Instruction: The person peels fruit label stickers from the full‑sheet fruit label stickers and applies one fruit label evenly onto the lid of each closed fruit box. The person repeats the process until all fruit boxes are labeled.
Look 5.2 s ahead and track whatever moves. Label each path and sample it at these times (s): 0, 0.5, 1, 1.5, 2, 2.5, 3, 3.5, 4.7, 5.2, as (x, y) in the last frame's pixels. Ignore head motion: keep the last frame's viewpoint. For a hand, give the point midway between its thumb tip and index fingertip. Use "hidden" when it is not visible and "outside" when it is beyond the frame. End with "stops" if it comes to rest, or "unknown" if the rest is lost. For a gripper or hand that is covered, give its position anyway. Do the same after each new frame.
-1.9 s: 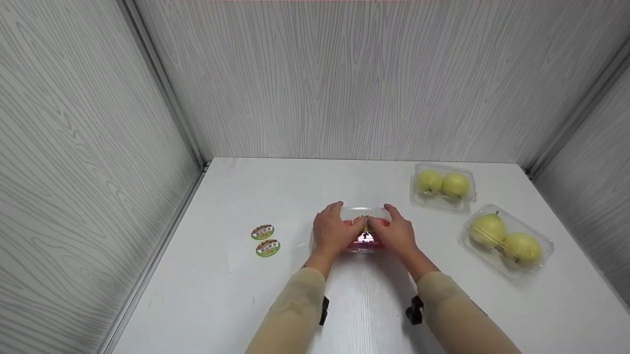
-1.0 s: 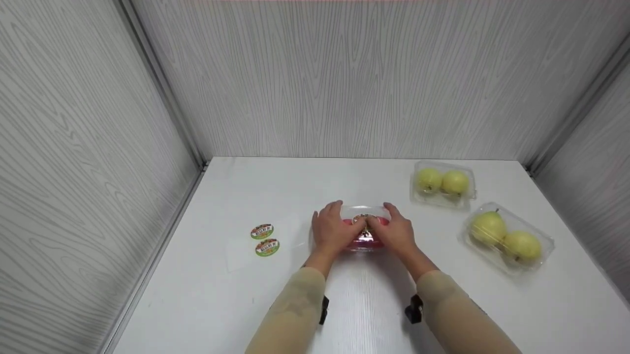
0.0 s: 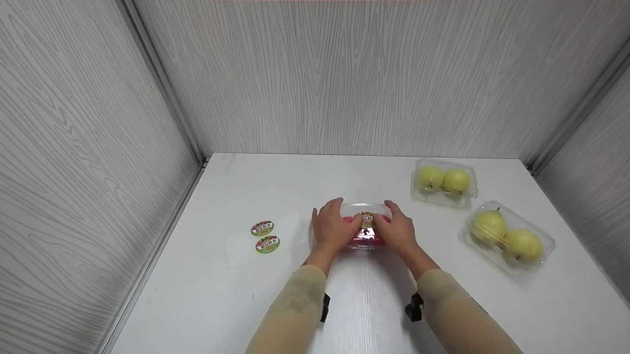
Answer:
clear box of red fruit: (364, 227) (364, 227) (364, 227) (364, 227) (364, 227) (364, 227) (364, 227) (363, 228) (360, 221) (354, 210)
left hand: (347, 201) (348, 202) (348, 204) (348, 205) (345, 203) (348, 203) (342, 222) (343, 229) (340, 221) (333, 210)
right hand: (376, 202) (373, 203) (374, 204) (376, 204) (378, 202) (381, 200) (383, 221) (383, 229) (379, 222) (372, 211)

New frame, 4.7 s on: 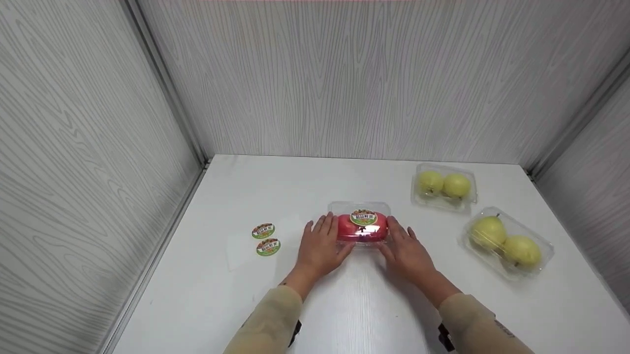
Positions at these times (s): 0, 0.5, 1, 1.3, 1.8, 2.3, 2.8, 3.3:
clear box of red fruit: (360, 225) (354, 214) (347, 204) (337, 196) (321, 189) (310, 184) stops
left hand: (340, 225) (334, 214) (326, 203) (319, 196) (303, 189) (291, 184) (286, 182) (288, 179)
right hand: (379, 226) (372, 215) (363, 204) (355, 197) (336, 189) (324, 183) (319, 181) (328, 178)

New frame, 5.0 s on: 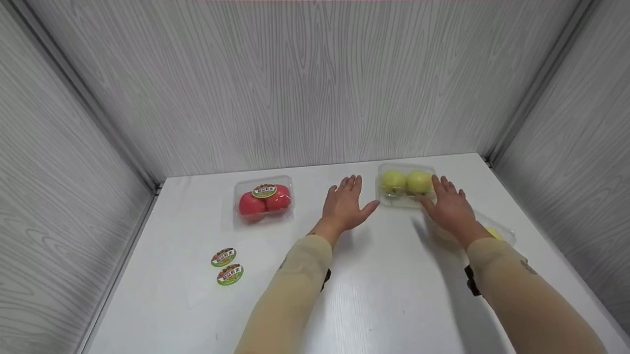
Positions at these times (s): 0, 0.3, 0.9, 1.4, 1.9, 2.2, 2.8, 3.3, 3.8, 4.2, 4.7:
clear box of yellow pears: (407, 185) (407, 185) (406, 182) (403, 184) (384, 189) (371, 196) (354, 209) (344, 215) (338, 222) (335, 225) (334, 231)

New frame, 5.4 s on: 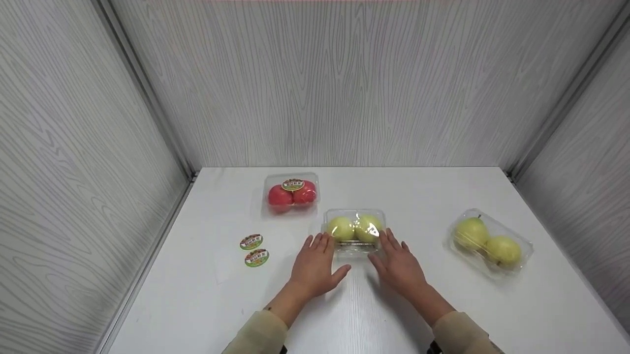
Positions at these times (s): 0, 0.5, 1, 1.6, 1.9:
left hand: (336, 246) (335, 249) (335, 249) (303, 226) (275, 211)
right hand: (371, 239) (371, 242) (372, 242) (358, 231) (329, 230)

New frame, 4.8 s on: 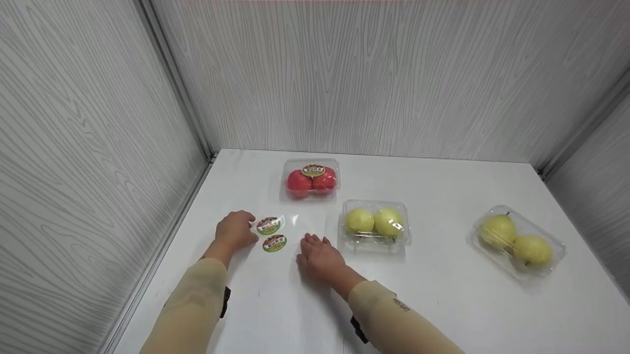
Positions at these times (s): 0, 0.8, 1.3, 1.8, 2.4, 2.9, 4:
white sheet of fruit label stickers: (273, 236) (273, 232) (273, 232) (274, 236) (277, 242) (280, 242) (301, 230)
left hand: (250, 223) (253, 215) (251, 210) (253, 217) (262, 228) (269, 231) (286, 213)

